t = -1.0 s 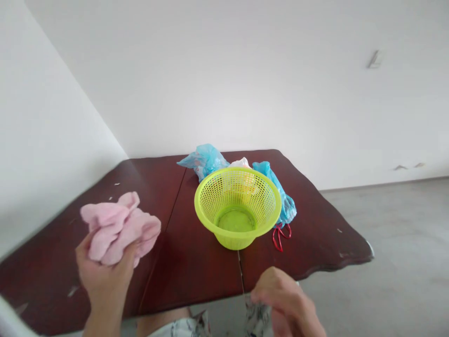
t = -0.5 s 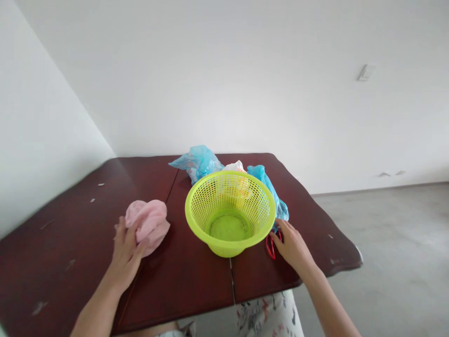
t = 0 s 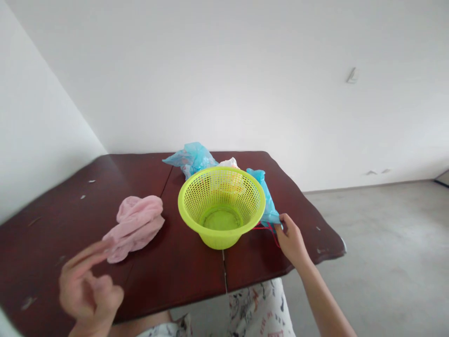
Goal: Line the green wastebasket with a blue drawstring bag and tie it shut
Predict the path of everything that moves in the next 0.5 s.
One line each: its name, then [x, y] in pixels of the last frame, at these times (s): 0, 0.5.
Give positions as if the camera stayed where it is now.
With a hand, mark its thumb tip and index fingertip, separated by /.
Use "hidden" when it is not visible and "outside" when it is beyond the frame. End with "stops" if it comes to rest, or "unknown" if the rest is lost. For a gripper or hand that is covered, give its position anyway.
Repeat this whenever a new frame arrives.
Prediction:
blue bag with red drawstring: [267, 200] [252, 262]
right hand: [273, 220]/[276, 226] [241, 263]/[246, 278]

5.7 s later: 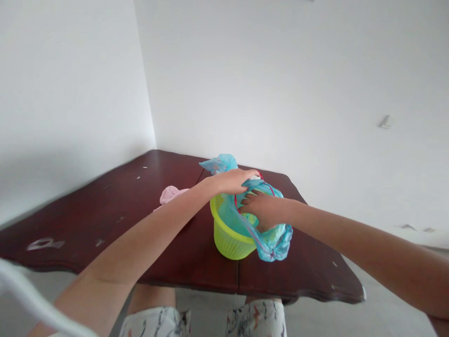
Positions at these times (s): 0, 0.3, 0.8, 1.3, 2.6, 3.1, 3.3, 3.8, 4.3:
green plastic wastebasket: [235, 229] [235, 229] [235, 229] [235, 229] [246, 224] [245, 220] [244, 221] [248, 216] [248, 216]
blue bag with red drawstring: [261, 220] [252, 207] [250, 207] [247, 208] [248, 218] [246, 213] [246, 214] [245, 215] [252, 214]
left hand: [245, 187]/[259, 179] [235, 174]/[247, 167] [235, 176]/[238, 170] [225, 177]/[227, 171] [219, 198]/[225, 189] [227, 176]/[223, 182] unknown

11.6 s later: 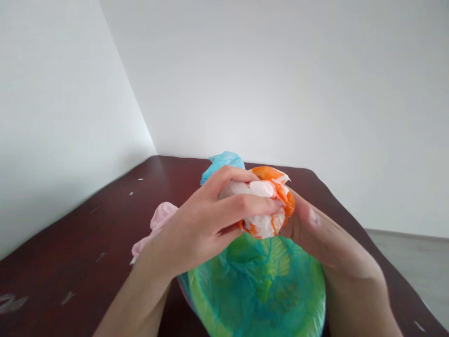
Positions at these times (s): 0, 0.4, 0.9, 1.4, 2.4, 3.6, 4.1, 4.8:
green plastic wastebasket: [256, 283] [256, 283] [256, 283] [256, 283] [256, 283] [260, 291] [258, 292] [264, 292]
crumpled white and orange plastic bag: [263, 203] [275, 233] [272, 235] [246, 240] [245, 280] stops
left hand: [252, 219]/[279, 211] [265, 241]/[288, 228] [255, 262]/[295, 225] [246, 271]/[268, 215] [211, 210]/[218, 201] [237, 193]/[238, 184] [236, 202]/[232, 200] [246, 199]/[242, 194]
right hand: [291, 212]/[255, 185] [265, 254]/[260, 235] [268, 251]/[264, 241] [250, 236]/[253, 209] [263, 198]/[260, 202] [253, 196]/[269, 197] [254, 195]/[264, 192] [257, 190]/[260, 184]

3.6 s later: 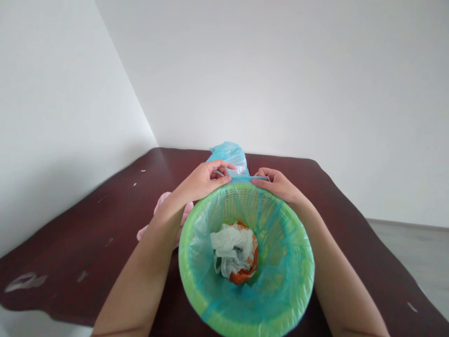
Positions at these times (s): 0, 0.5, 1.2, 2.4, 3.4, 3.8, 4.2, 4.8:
green plastic wastebasket: [246, 260] [242, 263] [247, 263] [250, 263] [256, 264] [257, 265] [248, 259] [249, 246]
blue bag with red drawstring: [247, 258] [244, 258] [248, 256] [251, 255] [255, 246] [256, 244] [245, 244] [245, 234]
left hand: [234, 179]/[235, 172] [233, 188]/[229, 187] [242, 185]/[239, 181] [217, 201]/[208, 202] [206, 198]/[178, 191] [241, 216]/[244, 192] [203, 176]/[179, 182] [205, 177]/[183, 183]
right hand: [250, 182]/[266, 184] [251, 182]/[260, 179] [253, 175]/[256, 170] [272, 187]/[270, 187] [290, 176]/[292, 160] [282, 167]/[286, 166] [294, 198]/[288, 187] [314, 193]/[303, 184]

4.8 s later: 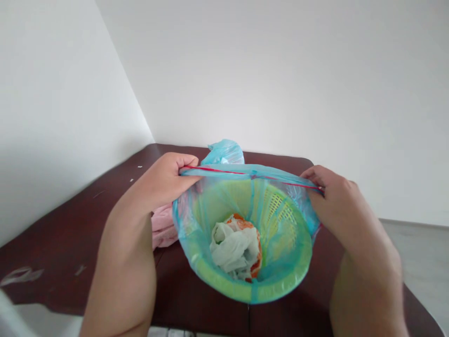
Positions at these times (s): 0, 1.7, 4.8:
green plastic wastebasket: [248, 242] [206, 306] [206, 306]
blue bag with red drawstring: [247, 231] [249, 268] hidden
left hand: [207, 176]/[186, 182] [175, 252]/[174, 225] unknown
right hand: [310, 193]/[300, 184] [308, 303]/[321, 273] unknown

